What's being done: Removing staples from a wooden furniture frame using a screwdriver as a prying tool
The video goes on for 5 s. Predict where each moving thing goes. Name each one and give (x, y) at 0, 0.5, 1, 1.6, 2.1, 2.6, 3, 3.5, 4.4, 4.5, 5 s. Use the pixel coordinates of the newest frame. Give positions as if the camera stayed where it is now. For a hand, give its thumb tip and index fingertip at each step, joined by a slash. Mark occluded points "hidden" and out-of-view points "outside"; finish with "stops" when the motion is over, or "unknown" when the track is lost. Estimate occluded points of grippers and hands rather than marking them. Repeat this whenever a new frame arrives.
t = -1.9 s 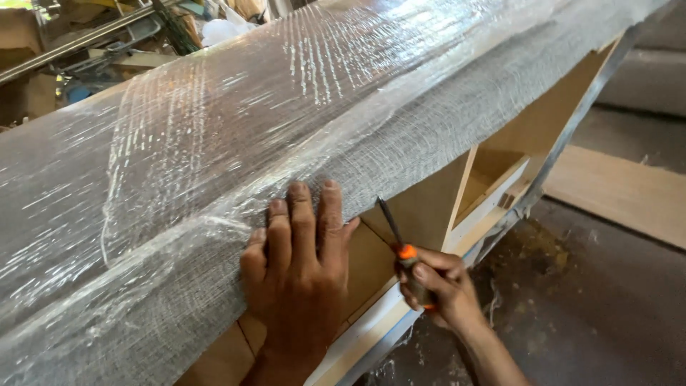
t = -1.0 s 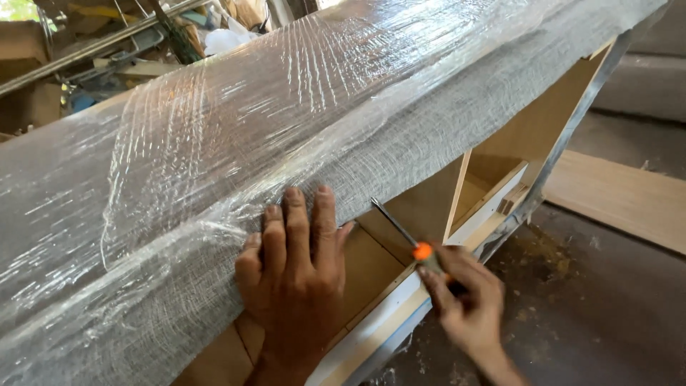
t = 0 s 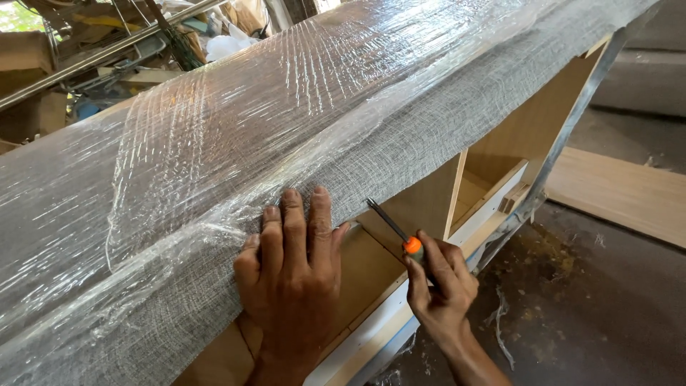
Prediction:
screwdriver with orange and gray handle: (412, 246) (377, 237) (466, 260) (509, 313) (507, 319) (486, 345) (491, 352) (506, 362) (468, 285) (453, 267) (432, 249)
left hand: (344, 218)/(318, 189) (347, 218)/(319, 189) (359, 223)/(329, 195) (369, 210)/(379, 199) (423, 250)/(417, 248) (374, 195)/(371, 201) (376, 220)/(370, 236) (497, 347)/(488, 313) (361, 207)/(361, 197) (355, 199)/(365, 188) (356, 212)/(361, 201)
right hand: (408, 259)/(424, 238) (382, 250)/(365, 225) (435, 260)/(436, 271) (489, 316)/(495, 327) (490, 324)/(490, 332) (483, 360)/(477, 354) (489, 365)/(487, 350) (502, 382)/(499, 354) (479, 310)/(475, 279) (463, 290)/(465, 256) (440, 273)/(449, 237)

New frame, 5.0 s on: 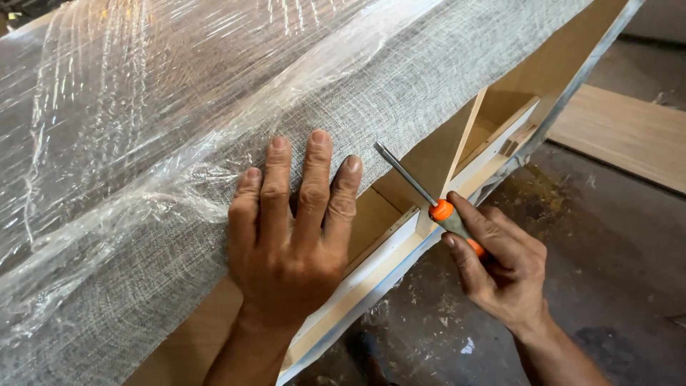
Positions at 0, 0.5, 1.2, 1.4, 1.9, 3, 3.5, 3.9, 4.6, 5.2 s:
screwdriver with orange and gray handle: (441, 210) (440, 212) (398, 205) (398, 204) (401, 214) (463, 179) (444, 199) (445, 202) (409, 196) (414, 196)
left hand: (348, 172)/(355, 156) (346, 171)/(352, 156) (343, 173)/(353, 156) (345, 177)/(356, 158) (342, 180)/(357, 161) (340, 183)/(361, 163) (348, 162)/(365, 159) (346, 165)/(361, 161) (345, 168)/(354, 162) (341, 172)/(353, 164)
right hand: (447, 239)/(462, 197) (446, 244)/(461, 200) (408, 224)/(397, 198) (403, 226)/(401, 193) (418, 230)/(387, 215) (457, 191)/(429, 206) (439, 229)/(459, 192) (444, 229)/(466, 196) (411, 216)/(398, 192) (418, 219)/(408, 191)

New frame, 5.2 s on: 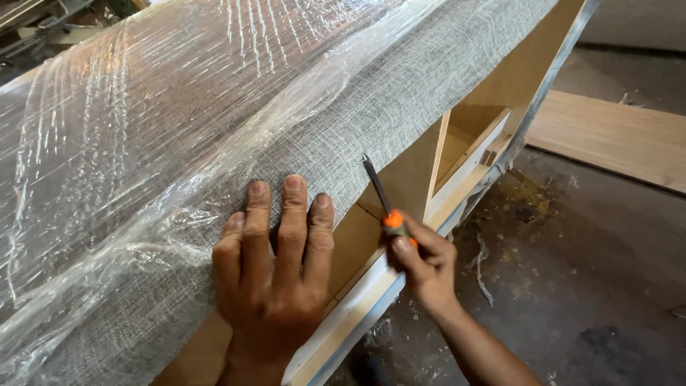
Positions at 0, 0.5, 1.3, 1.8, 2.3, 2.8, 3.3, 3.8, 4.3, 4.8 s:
screwdriver with orange and gray handle: (393, 219) (391, 222) (428, 211) (439, 204) (402, 202) (406, 211) (418, 197) (463, 215) (443, 195) (447, 198)
left hand: (314, 208)/(325, 199) (316, 209)/(327, 200) (328, 195)/(340, 192) (323, 196)/(337, 191) (318, 197)/(334, 194) (324, 200)/(337, 198) (335, 206)/(347, 198) (371, 155)/(393, 140) (371, 156)/(385, 149) (374, 165)/(383, 152)
right hand: (399, 241)/(388, 214) (403, 239)/(378, 234) (429, 236)/(440, 202) (441, 208)/(452, 196) (402, 224)/(407, 194) (414, 236)/(399, 223) (434, 205)/(402, 226) (468, 241)/(468, 214) (447, 216)/(460, 183) (452, 213)/(466, 191)

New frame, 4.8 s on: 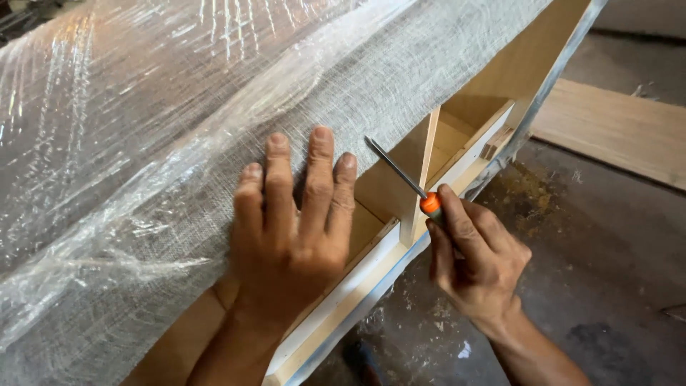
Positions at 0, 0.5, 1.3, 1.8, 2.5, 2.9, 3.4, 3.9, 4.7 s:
screwdriver with orange and gray handle: (429, 202) (394, 199) (404, 207) (401, 209) (407, 218) (432, 195) (471, 218) (460, 206) (438, 199)
right hand: (435, 217)/(448, 195) (396, 218)/(394, 187) (408, 229)/(409, 199) (409, 237)/(392, 225) (428, 227)/(396, 241) (435, 226)/(448, 192) (473, 246)/(478, 230) (462, 238)/(476, 202) (440, 231)/(460, 192)

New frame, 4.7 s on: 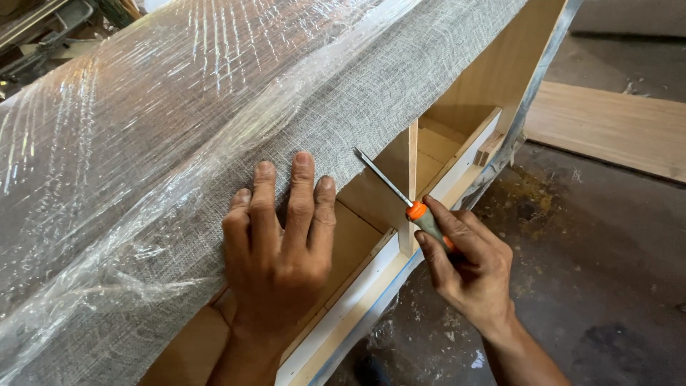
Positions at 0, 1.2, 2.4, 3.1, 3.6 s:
screwdriver with orange and gray handle: (416, 210) (396, 206) (389, 206) (380, 213) (385, 207)
right hand: (420, 239)/(435, 202) (397, 230)/(405, 199) (388, 229)/(400, 196) (384, 234)/(378, 211) (385, 230)/(388, 201)

